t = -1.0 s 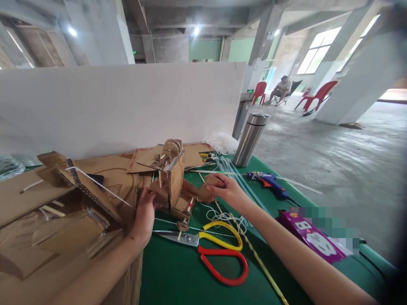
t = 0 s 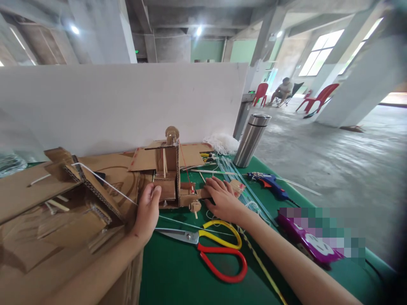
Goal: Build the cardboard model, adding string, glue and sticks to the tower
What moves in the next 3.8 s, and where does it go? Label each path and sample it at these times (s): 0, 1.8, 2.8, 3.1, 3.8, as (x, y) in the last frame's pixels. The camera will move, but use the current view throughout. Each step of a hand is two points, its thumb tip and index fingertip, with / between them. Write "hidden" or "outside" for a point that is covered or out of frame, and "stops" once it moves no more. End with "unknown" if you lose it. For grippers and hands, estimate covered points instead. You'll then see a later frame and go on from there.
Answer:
cardboard tower model: (169, 174) (171, 181) (186, 184) (187, 183) (213, 211)
L-shaped cardboard piece: (235, 186) hidden (221, 190) stops
large notched cardboard sheet: (153, 158) (153, 158) (153, 158) (161, 145) (137, 99)
left hand: (161, 185)/(162, 186) (154, 192)/(156, 190) (166, 195)/(165, 197) (167, 195)/(166, 199) (173, 219)/(177, 202)
right hand: (207, 201)/(203, 190) (212, 182)/(213, 189) unknown

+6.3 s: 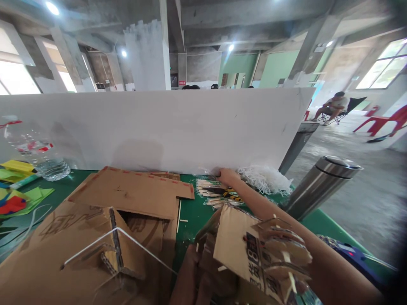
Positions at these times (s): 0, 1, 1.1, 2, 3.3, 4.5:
cardboard tower model: (245, 258) (219, 232) (228, 239) (247, 249) (224, 230) (236, 242)
small cardboard rectangle: hidden (282, 233) (298, 260) outside outside outside
narrow cardboard strip: hidden (263, 183) (272, 200) (290, 229) (278, 269) (236, 297)
left hand: (207, 273)/(206, 250) (215, 266)/(205, 276) (220, 274)/(211, 284) (233, 301)/(240, 303) (207, 250)/(204, 235) (227, 294)/(228, 303)
right hand: (217, 178)/(219, 175) (265, 192)/(256, 191) (276, 214)/(265, 213) (286, 251)/(270, 234) (287, 278)/(276, 265) outside

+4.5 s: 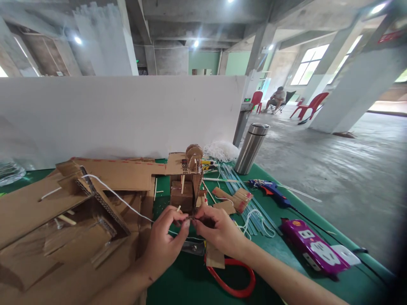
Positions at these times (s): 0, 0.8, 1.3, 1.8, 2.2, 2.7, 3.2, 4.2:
left hand: (185, 219)/(186, 223) (189, 220)/(195, 215) (188, 219)/(192, 211) (189, 219)/(190, 216) (185, 215)/(190, 210) (181, 214)/(190, 213) (188, 217)/(189, 217) (188, 223)/(183, 223)
right hand: (192, 223)/(197, 228) (198, 220)/(194, 221) (194, 221)/(192, 220) (194, 220)/(194, 223) (193, 223)/(193, 226) (192, 228)/(192, 231) (194, 224)/(193, 226) (196, 226)/(182, 224)

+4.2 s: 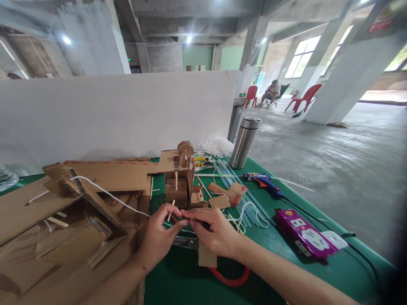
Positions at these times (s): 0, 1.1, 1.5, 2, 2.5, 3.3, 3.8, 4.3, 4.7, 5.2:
small cardboard rectangle: (207, 254) (209, 233) (209, 232) (205, 217) (213, 217) (225, 232) (221, 202) (220, 202) stops
narrow cardboard strip: (184, 216) hidden hidden hidden hidden hidden hidden hidden hidden (195, 217)
short wooden stick: (171, 210) (148, 195) (154, 165) (188, 179) (192, 204) (176, 211) (196, 229) hidden hidden hidden
left hand: (183, 219)/(179, 220) (168, 204)/(159, 187) (168, 171)/(168, 165) (197, 193)/(205, 175) (195, 217)/(208, 207) (185, 223)/(188, 219) (190, 230)/(195, 230) (196, 247)/(204, 253) (194, 259)/(200, 257) (187, 241)/(192, 237)
right hand: (191, 222)/(177, 221) (193, 203)/(192, 208) (194, 203)/(190, 202) (193, 188)/(189, 188) (200, 187)/(195, 189) (204, 200)/(202, 206) (227, 177)/(227, 180) (208, 192)/(208, 193) (206, 193)/(205, 196) (196, 221)/(182, 210)

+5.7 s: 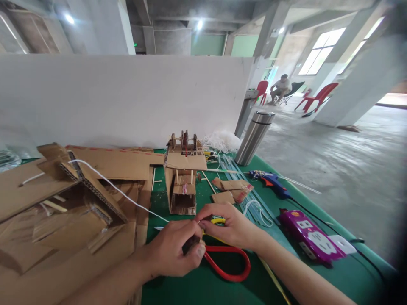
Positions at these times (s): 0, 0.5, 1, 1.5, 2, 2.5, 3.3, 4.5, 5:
narrow cardboard strip: (198, 230) (191, 228) (187, 233) (189, 236) (195, 234) (193, 235) (192, 231) (192, 232) (194, 226)
left hand: (199, 242)/(198, 245) (191, 212)/(196, 207) (192, 211)/(200, 210) (191, 207)/(198, 213) (192, 207)/(198, 210) (196, 211)/(198, 210) (197, 211)/(198, 210) (199, 217)/(197, 213) (198, 209)/(197, 204)
right hand: (200, 222)/(196, 226) (211, 209)/(208, 215) (201, 214)/(202, 222) (203, 218)/(200, 224) (202, 218)/(198, 222) (203, 217)/(199, 221) (202, 215)/(198, 218) (192, 214)/(201, 219) (195, 211)/(201, 219)

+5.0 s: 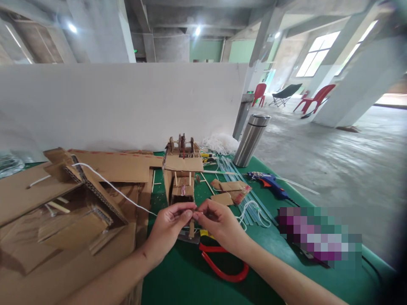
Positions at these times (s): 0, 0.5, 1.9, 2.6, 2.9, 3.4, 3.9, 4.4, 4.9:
narrow cardboard strip: (192, 227) (192, 224) (193, 221) (192, 220) (192, 220) (191, 220) (192, 217) (194, 214) (192, 214)
left hand: (195, 210)/(195, 205) (196, 213)/(193, 206) (196, 214)/(194, 212) (198, 218)/(193, 213) (198, 214)/(194, 210) (197, 212)/(193, 212) (196, 215)/(190, 212) (196, 215)/(191, 211) (197, 213)/(193, 208)
right hand: (193, 212)/(199, 220) (195, 212)/(198, 220) (196, 215)/(196, 221) (196, 218)/(196, 222) (197, 215)/(197, 220) (198, 218)/(195, 220) (199, 218)/(193, 216) (199, 217)/(198, 219) (201, 214)/(198, 216)

